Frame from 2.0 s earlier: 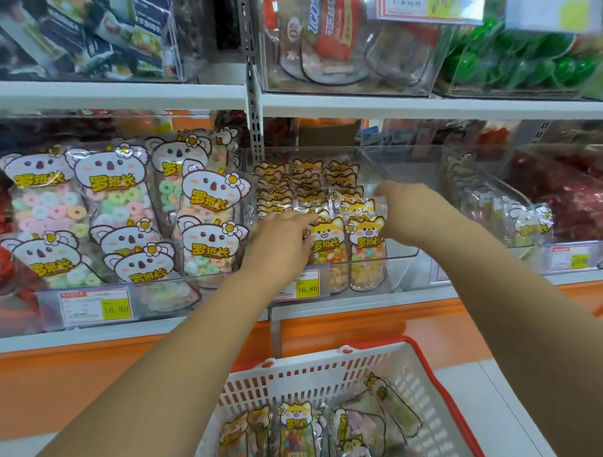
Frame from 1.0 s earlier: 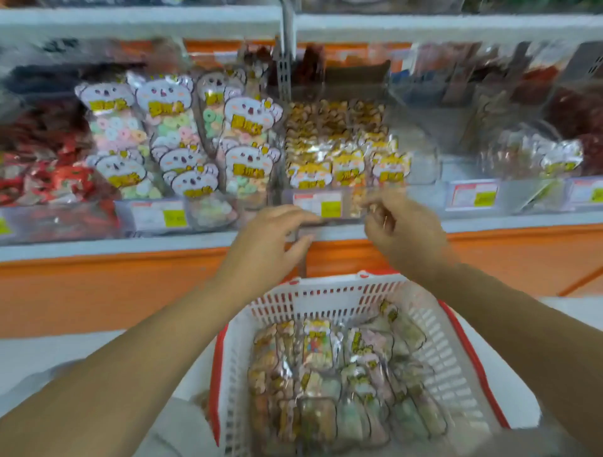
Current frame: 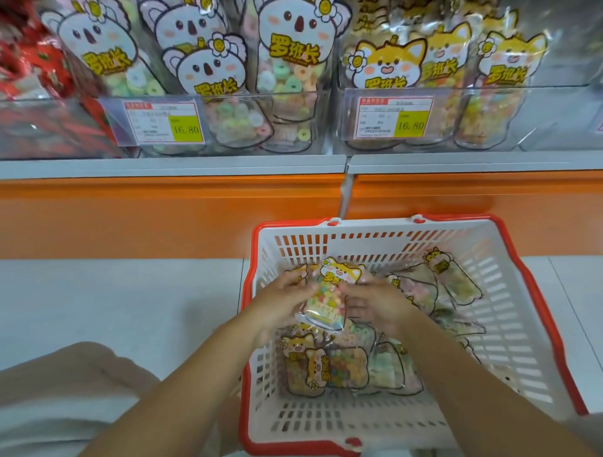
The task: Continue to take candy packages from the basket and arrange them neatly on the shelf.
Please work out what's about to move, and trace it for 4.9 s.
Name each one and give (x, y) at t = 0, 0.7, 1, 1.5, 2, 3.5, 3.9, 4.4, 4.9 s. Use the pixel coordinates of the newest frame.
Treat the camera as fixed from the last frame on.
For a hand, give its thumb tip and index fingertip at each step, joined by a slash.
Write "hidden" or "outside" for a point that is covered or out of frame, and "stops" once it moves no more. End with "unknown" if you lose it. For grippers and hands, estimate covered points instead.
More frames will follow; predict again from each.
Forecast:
yellow fox candy packet: (353, 285) (354, 284) (334, 287) (257, 280) (277, 275) (472, 192) outside outside outside
yellow fox candy packet: (329, 294) (301, 293) (309, 287) (232, 268) (250, 264) hidden hidden hidden hidden
left hand: (322, 287)/(308, 272) (307, 292)/(298, 282) (334, 274)/(320, 274) (258, 277)/(253, 262) (275, 272)/(270, 259) (496, 165)/(399, 132) (450, 37)/outside (408, 120)/(407, 49) (418, 66)/outside
right hand: (333, 286)/(333, 291) (358, 287)/(367, 290) (341, 276)/(338, 283) (312, 284)/(311, 286) (329, 287)/(332, 289) (480, 191)/(474, 154) outside outside outside

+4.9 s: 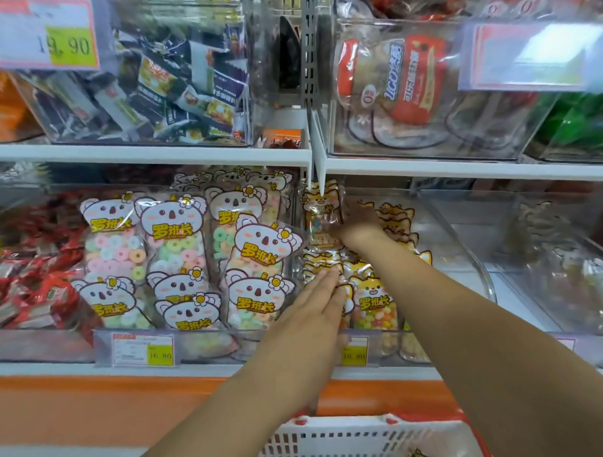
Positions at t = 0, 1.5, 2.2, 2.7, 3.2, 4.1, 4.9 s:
left hand: (353, 316)/(349, 260) outside outside outside outside outside outside
right hand: (316, 223)/(340, 205) outside outside outside outside outside outside

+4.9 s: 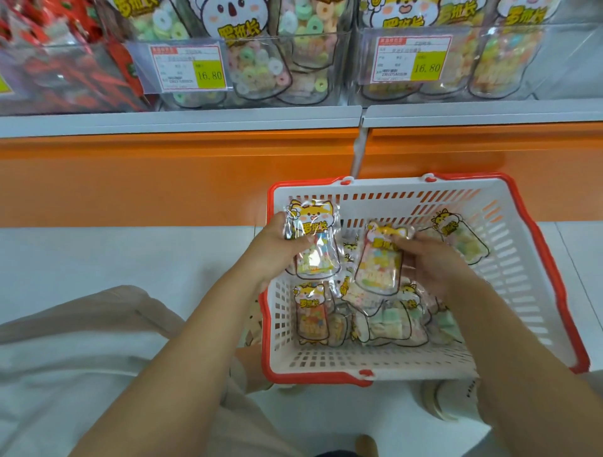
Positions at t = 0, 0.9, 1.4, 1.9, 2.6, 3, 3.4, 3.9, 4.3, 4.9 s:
yellow fox candy packets: (313, 238) (285, 229) (280, 225) (297, 229) (388, 162) (452, 9) outside outside outside outside
yellow fox candy packet: (381, 258) (308, 232) (305, 227) (323, 235) (428, 168) outside outside hidden hidden hidden
yellow fox candy packet: (312, 313) (312, 311) (312, 315) (410, 226) (507, 169) outside outside outside outside outside
left hand: (323, 226)/(299, 206) (307, 240)/(296, 214) (302, 235)/(291, 210) (332, 229)/(304, 205) (419, 137)/(400, 142) outside outside outside outside outside
right hand: (388, 239)/(384, 237) (317, 307)/(321, 312) (326, 308)/(332, 306) (418, 219)/(408, 219) (453, 179)/(439, 157) outside outside outside outside outside

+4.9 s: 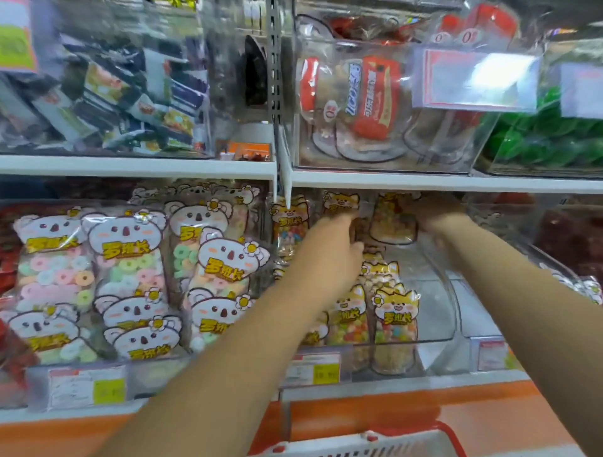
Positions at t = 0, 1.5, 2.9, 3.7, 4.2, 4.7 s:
yellow fox candy packets: (394, 219) (366, 230) (370, 228) (368, 232) stops
yellow fox candy packet: (341, 205) (336, 212) (333, 211) (333, 227) stops
left hand: (361, 240)/(358, 209) (346, 233)/(338, 199) (365, 238)/(340, 198) outside outside outside
right hand: (399, 198)/(400, 203) (364, 240)/(364, 216) (375, 251)/(377, 202) outside outside outside

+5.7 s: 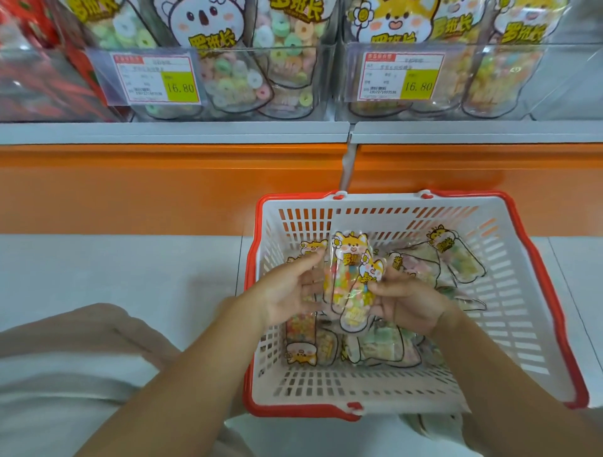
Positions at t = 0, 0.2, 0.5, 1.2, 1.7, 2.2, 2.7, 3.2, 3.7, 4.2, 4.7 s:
yellow fox candy packets: (351, 279) (347, 276) (343, 277) (247, 237) (267, 242) (332, 248) (381, 182) (417, 80) outside outside outside
yellow fox candy packets: (311, 253) (311, 253) (311, 253) (311, 253) (314, 252) (419, 254) (594, 231) (578, 82) outside outside outside
left hand: (330, 255)/(335, 259) (326, 266)/(333, 257) (343, 260)/(334, 250) (259, 236)/(247, 206) (276, 245)/(263, 215) (349, 238)/(314, 209) (392, 174)/(394, 153) (432, 55)/(431, 14) outside outside outside
right hand: (365, 290)/(346, 266) (363, 284)/(349, 265) (357, 275)/(347, 270) (326, 266)/(328, 257) (337, 254)/(349, 263) (406, 230)/(406, 248) (460, 200)/(449, 200) (497, 105)/(453, 105) outside outside outside

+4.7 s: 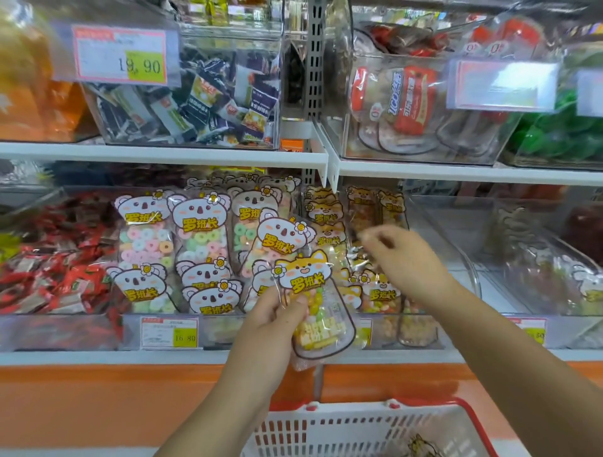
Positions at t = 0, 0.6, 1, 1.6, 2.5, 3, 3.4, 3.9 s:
yellow fox candy packets: (316, 307) (386, 213) (360, 221) (366, 228) hidden hidden hidden hidden
left hand: (305, 288)/(312, 286) (329, 296)/(339, 283) (320, 301)/(334, 292) (315, 431)/(320, 430) outside outside outside outside
right hand: (360, 233)/(356, 239) (391, 209)/(397, 210) (368, 221)/(390, 206) (414, 376)/(407, 367) outside outside outside outside

